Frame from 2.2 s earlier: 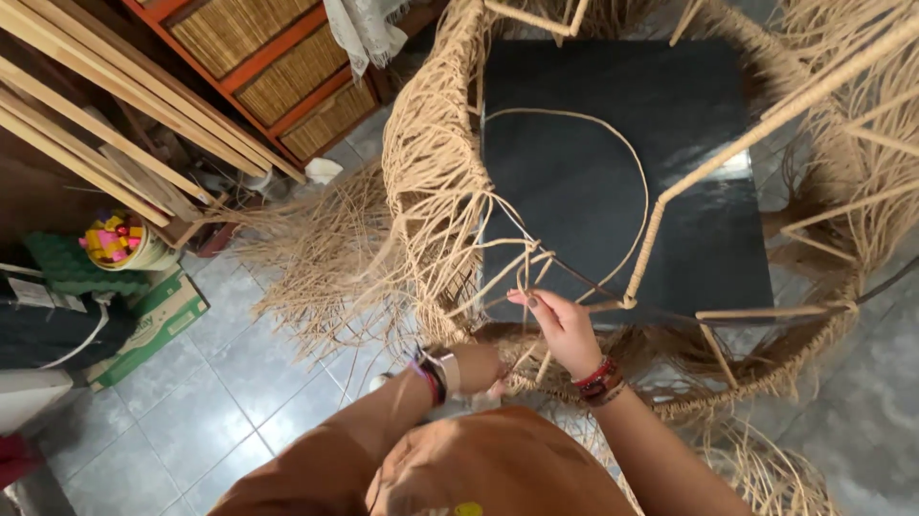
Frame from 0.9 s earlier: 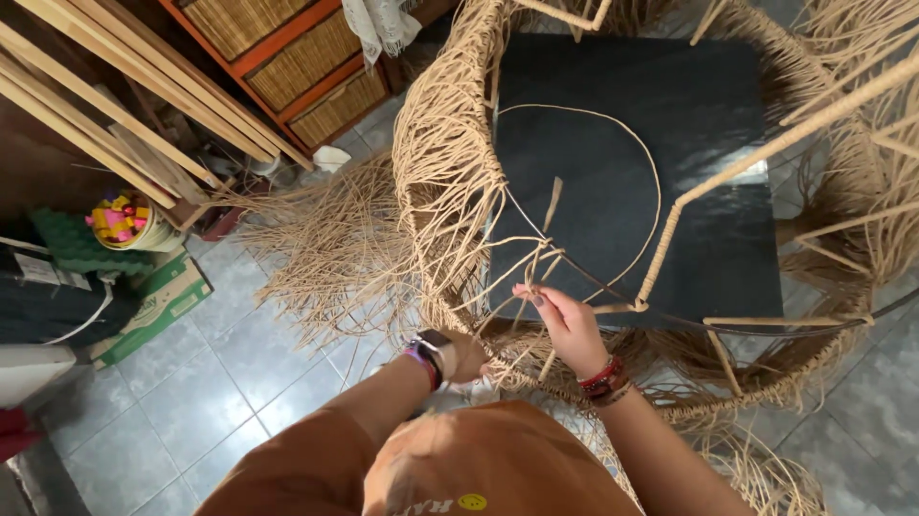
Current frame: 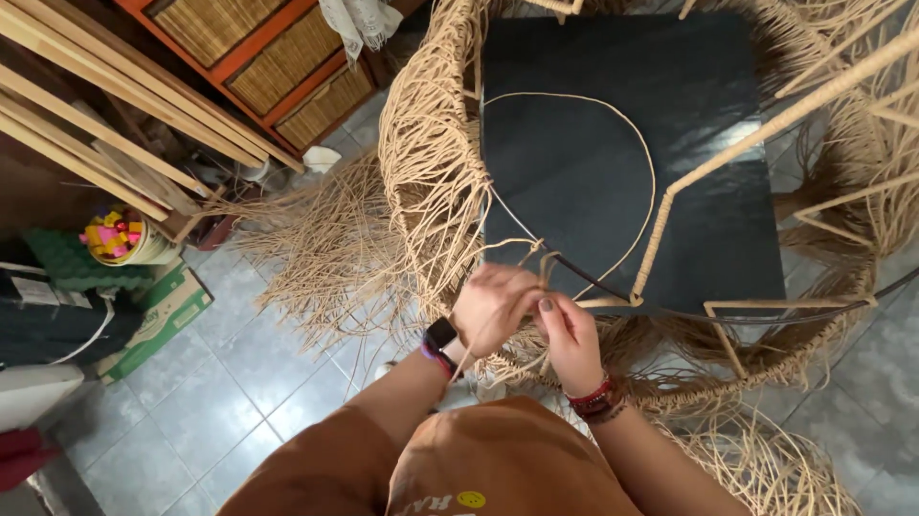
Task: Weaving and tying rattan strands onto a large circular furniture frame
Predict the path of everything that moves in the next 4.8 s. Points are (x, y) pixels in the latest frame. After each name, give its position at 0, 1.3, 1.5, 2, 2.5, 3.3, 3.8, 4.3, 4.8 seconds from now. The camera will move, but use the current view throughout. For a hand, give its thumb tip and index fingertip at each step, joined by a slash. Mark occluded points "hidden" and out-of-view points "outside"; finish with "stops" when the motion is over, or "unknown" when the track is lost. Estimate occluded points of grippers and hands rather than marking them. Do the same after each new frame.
tan rattan strand: (543, 269) (550, 278) (539, 283) (514, 261) (449, 225) hidden hidden hidden hidden
left hand: (545, 296)/(542, 290) (544, 220)/(552, 215) (524, 309)/(531, 328) (502, 293)/(528, 282) (409, 281)/(405, 255) outside outside outside outside
right hand: (546, 303)/(527, 306) (540, 335)/(526, 339) (518, 343)/(512, 351) (539, 251)/(546, 249) (495, 213)/(504, 200) outside outside outside outside

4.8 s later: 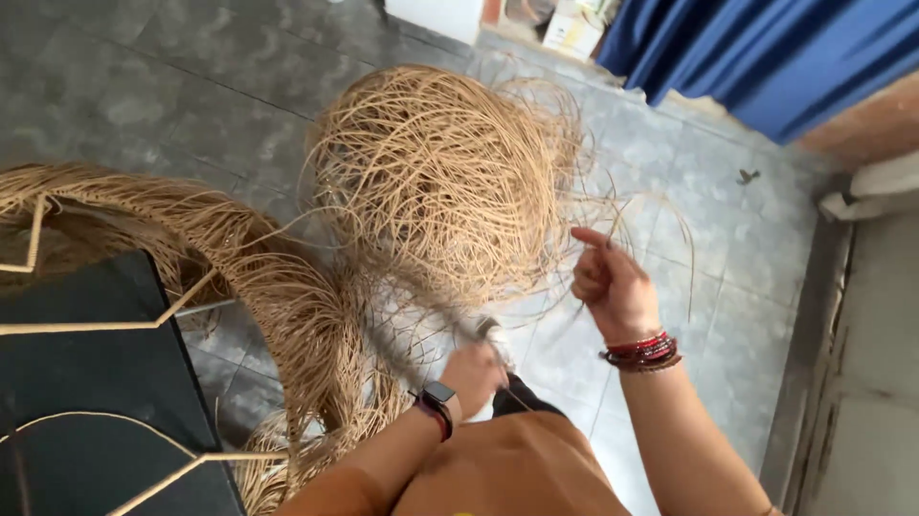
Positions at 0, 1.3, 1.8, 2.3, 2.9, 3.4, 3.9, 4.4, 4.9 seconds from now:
tan rattan strand: (580, 308) (572, 387) (588, 363) (619, 364) (593, 360) (601, 363) (629, 392) (614, 413) (618, 347)
left hand: (510, 375)/(501, 383) (588, 252)/(609, 250) (609, 304)/(641, 304) (600, 345)/(625, 346) (615, 305)/(642, 307) (610, 316)/(638, 321) (597, 398)/(591, 407) (590, 320)/(607, 317) (613, 332)/(614, 352)
right hand: (605, 249)/(574, 238) (601, 407)/(602, 412) (607, 397)/(593, 402) (637, 343)/(612, 347) (612, 402)/(599, 401) (607, 394)/(594, 401) (644, 311)/(622, 309) (624, 344)/(611, 361) (637, 319)/(611, 310)

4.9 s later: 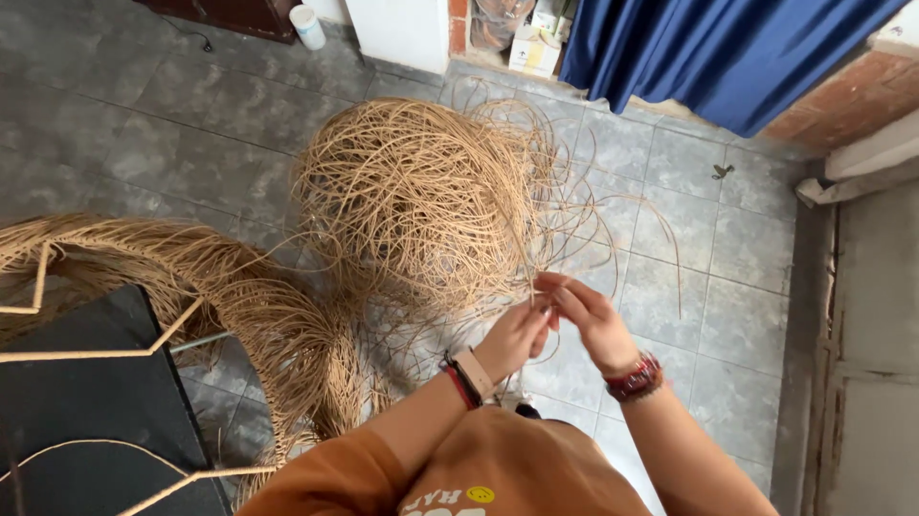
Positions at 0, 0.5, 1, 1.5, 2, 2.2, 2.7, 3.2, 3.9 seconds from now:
tan rattan strand: (549, 322) (553, 303) (561, 329) (528, 345) (559, 372) (561, 368) (617, 302) (464, 304) (347, 422)
left hand: (546, 310)/(550, 329) (510, 251)/(528, 242) (532, 363)/(530, 370) (537, 297)/(570, 295) (568, 320)/(599, 323) (563, 312)/(598, 314) (455, 283)/(464, 308) (333, 362)/(342, 358) outside
right hand: (557, 293)/(536, 289) (545, 323)/(527, 334) (576, 238)/(544, 245) (536, 329)/(521, 340) (540, 351)/(538, 383) (551, 346)/(555, 377) (677, 328)/(667, 343) (590, 283)/(603, 303) (374, 321)/(383, 317)

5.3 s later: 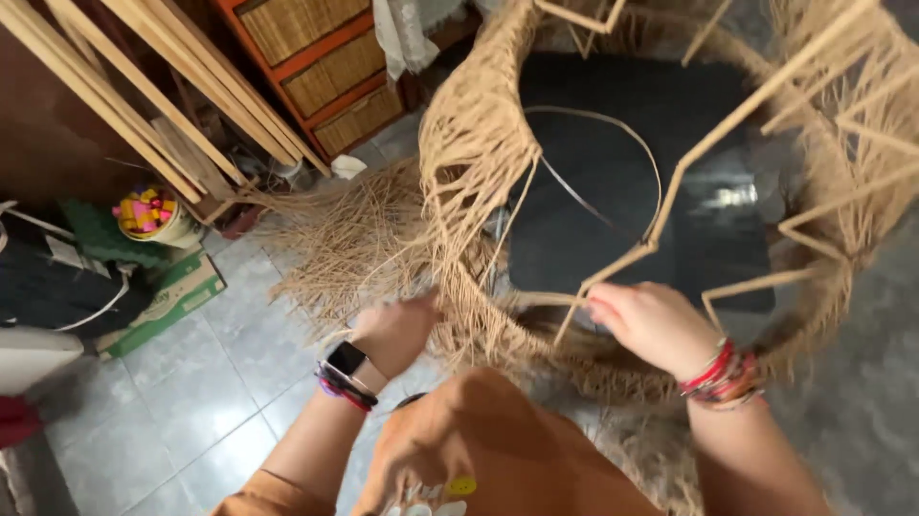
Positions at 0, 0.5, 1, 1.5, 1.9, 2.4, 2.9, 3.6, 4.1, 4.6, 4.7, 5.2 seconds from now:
tan rattan strand: (524, 298) (546, 282) (589, 280) (565, 184) (596, 234) (604, 232) (591, 229) (581, 228) (577, 228) (572, 231) (574, 229) (567, 233)
left hand: (454, 320)/(444, 299) (501, 286)/(507, 282) (529, 252)/(535, 228) (570, 226)/(584, 198) (567, 278)/(561, 275) (604, 226)/(602, 209) (576, 272)/(565, 282) (579, 281)/(583, 286) (564, 299)/(564, 315) (551, 324)/(545, 330) (558, 296)/(566, 294) (544, 316)/(550, 324)
right hand: (591, 312)/(582, 306) (603, 281)/(581, 274) (646, 265)/(616, 261) (600, 209)/(605, 206) (589, 270)/(580, 253) (614, 249)/(609, 241) (592, 255)/(585, 247) (588, 245)/(584, 241) (575, 240)/(567, 233) (571, 235)/(563, 227) stops

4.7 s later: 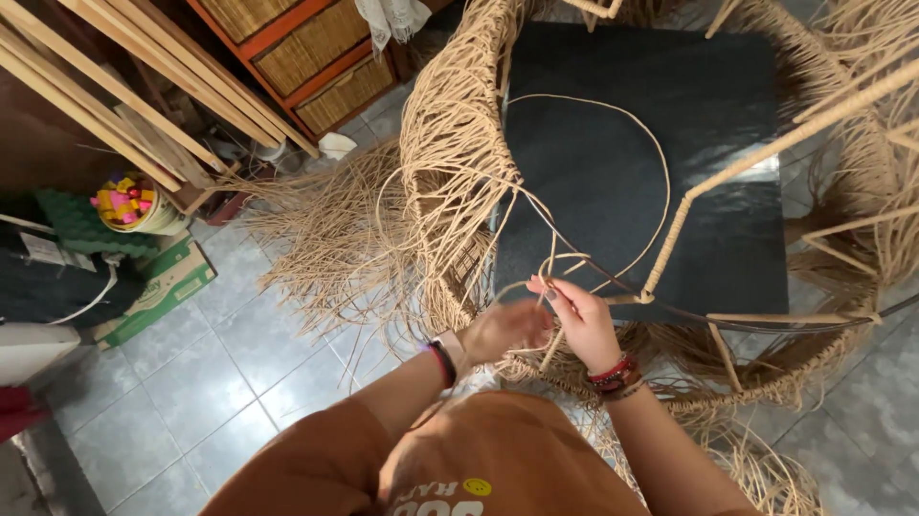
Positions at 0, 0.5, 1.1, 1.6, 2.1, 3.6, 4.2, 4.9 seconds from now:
tan rattan strand: (550, 268) (545, 267) (537, 259) (536, 254) (538, 256) (562, 237) (548, 252) (470, 199)
left hand: (533, 336)/(542, 333) (522, 348)/(528, 355) (514, 360)/(514, 369) (513, 346)/(509, 351) (516, 295)/(524, 307) (572, 162)/(578, 172) (511, 270)/(532, 288) (459, 246)/(470, 209)
right hand: (542, 289)/(534, 276) (544, 284)/(529, 276) (537, 283)/(528, 270) (538, 280)/(523, 269) (528, 280)/(520, 272) (551, 307)/(536, 311) (514, 329)/(510, 343) (519, 179)/(527, 180)

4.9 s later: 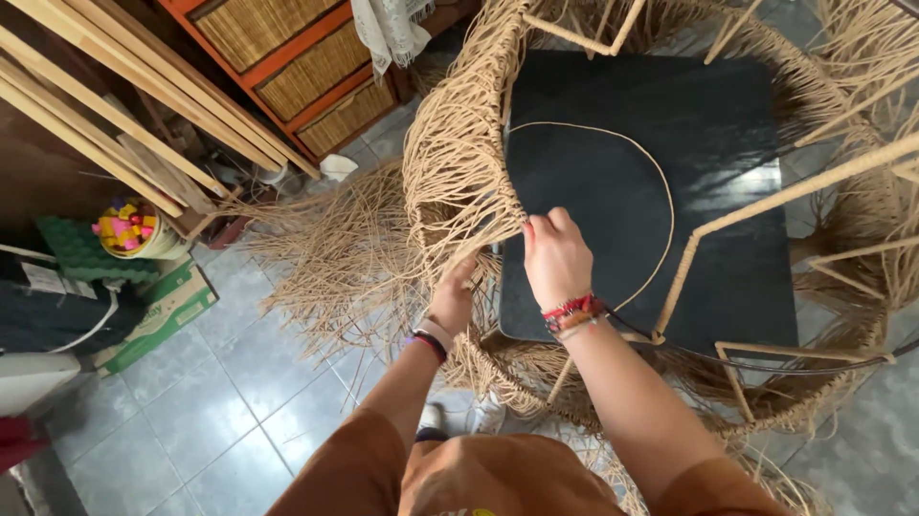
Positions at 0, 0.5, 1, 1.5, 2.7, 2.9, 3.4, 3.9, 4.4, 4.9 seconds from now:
left hand: (466, 288)/(478, 251) (451, 346)/(453, 330) outside outside outside outside outside outside outside outside
right hand: (527, 226)/(535, 227) (554, 351)/(576, 316) outside outside outside outside outside outside outside outside

